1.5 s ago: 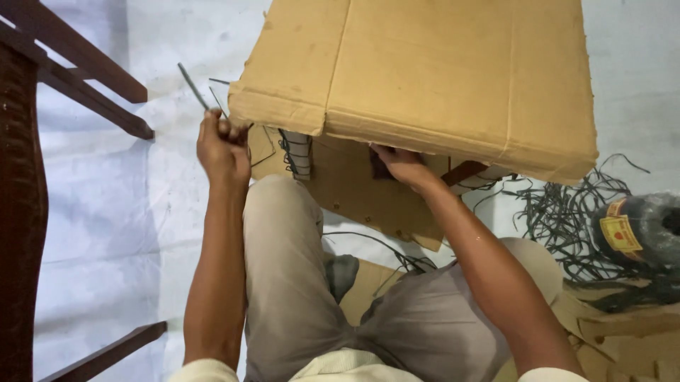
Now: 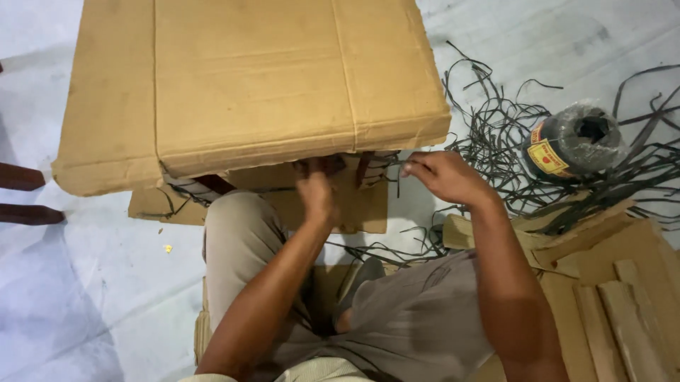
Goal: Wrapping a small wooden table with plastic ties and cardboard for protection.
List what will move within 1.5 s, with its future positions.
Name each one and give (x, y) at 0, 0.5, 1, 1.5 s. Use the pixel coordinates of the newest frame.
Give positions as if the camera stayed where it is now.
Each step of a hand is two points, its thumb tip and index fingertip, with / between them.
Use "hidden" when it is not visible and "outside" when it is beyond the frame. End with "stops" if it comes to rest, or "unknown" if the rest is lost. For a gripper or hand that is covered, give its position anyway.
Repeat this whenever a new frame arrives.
black plastic tie strip: (397, 162) (422, 153) hidden hidden
left hand: (311, 158)/(320, 154) (335, 159)/(336, 156) (325, 169)/(324, 161) (326, 167)/(324, 155)
right hand: (404, 170)/(402, 173) (423, 148)/(423, 146) (412, 118)/(406, 114) (417, 104)/(400, 98)

